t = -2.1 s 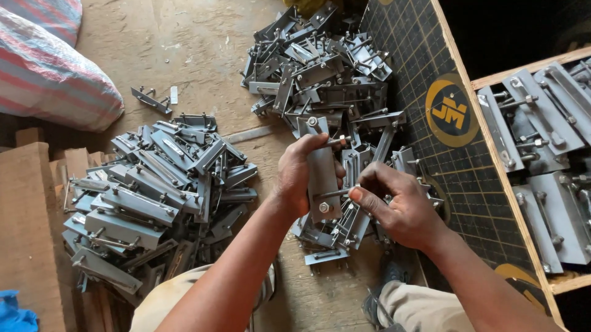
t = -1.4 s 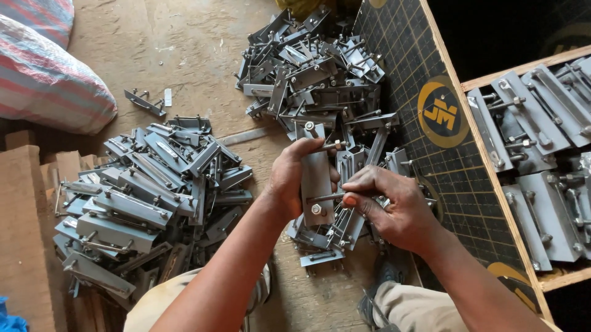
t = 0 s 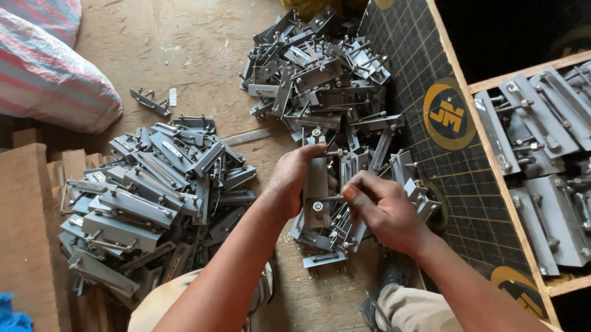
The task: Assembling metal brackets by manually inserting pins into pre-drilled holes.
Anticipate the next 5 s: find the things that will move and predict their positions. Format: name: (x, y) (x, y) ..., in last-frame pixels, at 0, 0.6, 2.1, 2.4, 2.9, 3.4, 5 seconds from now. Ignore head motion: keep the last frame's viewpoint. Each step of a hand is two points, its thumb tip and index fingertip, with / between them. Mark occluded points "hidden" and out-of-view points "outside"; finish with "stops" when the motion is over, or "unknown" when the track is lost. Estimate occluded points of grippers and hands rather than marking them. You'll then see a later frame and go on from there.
grey metal angle bracket with bolts: (317, 180) (317, 177) (321, 181) (320, 184) (296, 166) (313, 171) (314, 175)
left hand: (325, 144)/(328, 161) (321, 141)/(326, 157) (315, 147)/(327, 158) (314, 146)/(331, 158) (282, 126)/(300, 137) (305, 132)/(320, 145) (311, 136)/(330, 145)
right hand: (344, 190)/(344, 206) (350, 194)/(347, 178) (358, 180)/(358, 184) (366, 173)/(357, 178) (333, 222)/(321, 212) (343, 190)/(341, 178) (462, 274)/(426, 278)

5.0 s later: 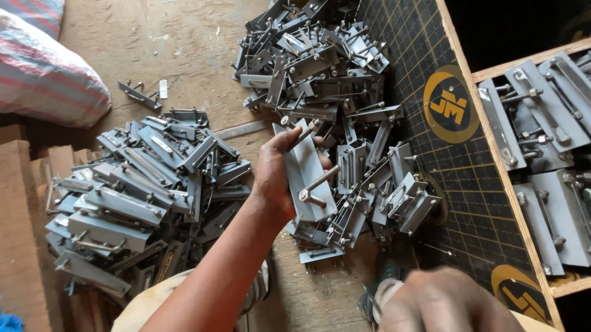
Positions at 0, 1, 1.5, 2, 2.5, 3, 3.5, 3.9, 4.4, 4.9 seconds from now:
grey metal angle bracket with bolts: (305, 172) (310, 169) (312, 170) (314, 174) (318, 177) (318, 176) (318, 177) stops
left hand: (301, 129)/(322, 139) (313, 130)/(314, 134) (313, 129)/(315, 138) (318, 133)/(321, 141) (324, 138)/(325, 146) (322, 137)/(324, 145) (324, 140)/(326, 147) stops
right hand: (460, 283)/(421, 286) (350, 197)/(347, 183) (353, 181)/(350, 191) (349, 187)/(350, 204) (353, 187)/(361, 214) (343, 199)/(352, 203) (351, 188)/(364, 220) (347, 190)/(362, 217) (337, 204)/(349, 198) (345, 195)/(358, 216)

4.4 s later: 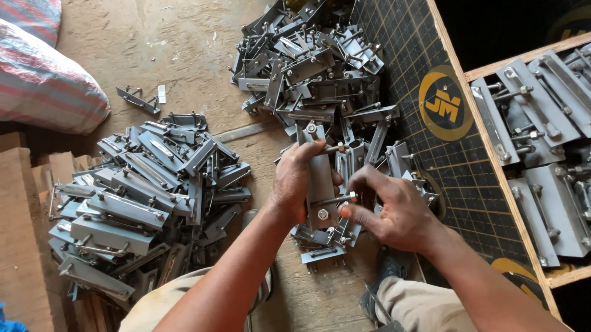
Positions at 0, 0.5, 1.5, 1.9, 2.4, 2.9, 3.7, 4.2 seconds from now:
grey metal angle bracket with bolts: (319, 177) (322, 180) (321, 177) (320, 152) (352, 175) (359, 178) (362, 182) (352, 174)
left hand: (323, 141)/(325, 150) (325, 143)/(327, 151) (329, 144)/(332, 155) (341, 154)/(326, 141) (354, 182)/(339, 147) (344, 189)/(346, 141) (347, 198)/(349, 156) (349, 187)/(339, 142)
right hand: (339, 204)/(350, 198) (346, 195)/(359, 215) (345, 196)/(355, 202) (357, 173)/(362, 174) (374, 150)/(361, 185) (370, 183)/(365, 154) (365, 191)/(358, 152) (364, 166)/(358, 173)

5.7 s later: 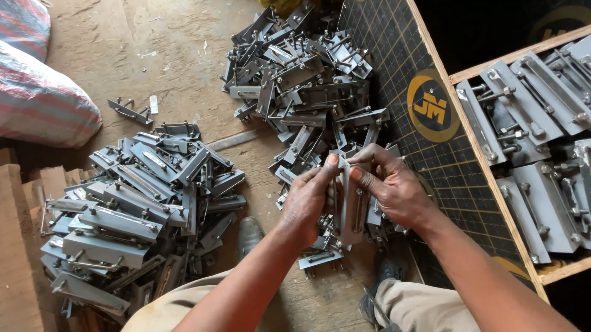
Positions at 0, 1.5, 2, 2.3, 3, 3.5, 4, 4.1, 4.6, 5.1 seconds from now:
grey metal angle bracket with bolts: (349, 198) (347, 151) (342, 142) (352, 140) (350, 129) (352, 164) (343, 171) (343, 171) (321, 167) (335, 179)
left hand: (336, 153)/(340, 181) (337, 145)/(349, 163) (334, 140)/(341, 153) (337, 132)/(350, 146) (341, 126)/(353, 144) (338, 129)/(334, 137) (326, 129)/(332, 144) (327, 130)/(334, 145) (306, 134)/(317, 136) (319, 139)/(331, 151)
right hand: (351, 167)/(348, 161) (365, 134)/(363, 149) (343, 132)/(359, 136) (340, 137)/(366, 131) (348, 123)/(364, 119) (350, 126)/(347, 133) (350, 140)/(347, 145) (345, 138)/(346, 141) (331, 163)/(325, 149) (357, 143)/(351, 156)

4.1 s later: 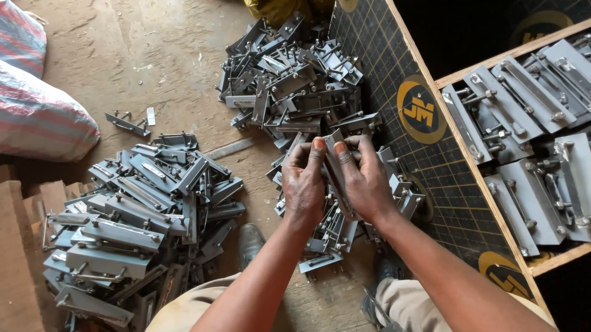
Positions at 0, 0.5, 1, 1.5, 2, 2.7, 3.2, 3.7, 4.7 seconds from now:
grey metal angle bracket with bolts: (338, 175) (316, 172) (330, 183) (339, 188) (337, 188) (305, 176) (306, 176) (311, 175) (297, 174)
left hand: (321, 137)/(328, 151) (301, 141)/(312, 143) (314, 145)/(326, 157) (334, 143)/(333, 163) (339, 146)/(338, 162) (258, 130)/(307, 148) (307, 158)/(312, 148) (309, 150)/(309, 149) (284, 139)/(285, 147)
right hand: (338, 144)/(340, 147) (325, 168)/(320, 155) (350, 148)/(344, 160) (354, 142)/(349, 154) (355, 145)/(353, 162) (340, 183)/(332, 184) (340, 173)/(337, 193) (333, 176)/(338, 194) (308, 222)/(320, 179)

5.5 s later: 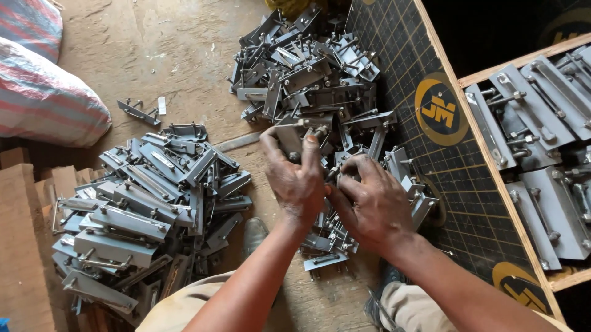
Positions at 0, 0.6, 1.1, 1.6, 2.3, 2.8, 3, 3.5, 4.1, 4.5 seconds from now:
grey metal angle bracket with bolts: (298, 157) (304, 158) (306, 160) (304, 163) (305, 167) (305, 172) (305, 173) (291, 173) (250, 155) (88, 163)
left hand: (307, 135)/(287, 129) (329, 142)/(295, 129) (325, 140)/(292, 130) (316, 142)/(289, 137) (320, 141)/(293, 140) (309, 137)/(292, 143) (307, 137)/(293, 143) (294, 149)/(265, 156) (256, 187)/(234, 130) (91, 178)/(70, 154)
right hand: (327, 191)/(342, 191) (332, 196)/(339, 194) (336, 190)/(345, 204) (338, 191)/(346, 201) (334, 188)/(348, 203) (337, 189)/(345, 196) (333, 193)/(338, 191) (313, 216)/(316, 180) (281, 215)/(297, 164) (119, 240)/(110, 184)

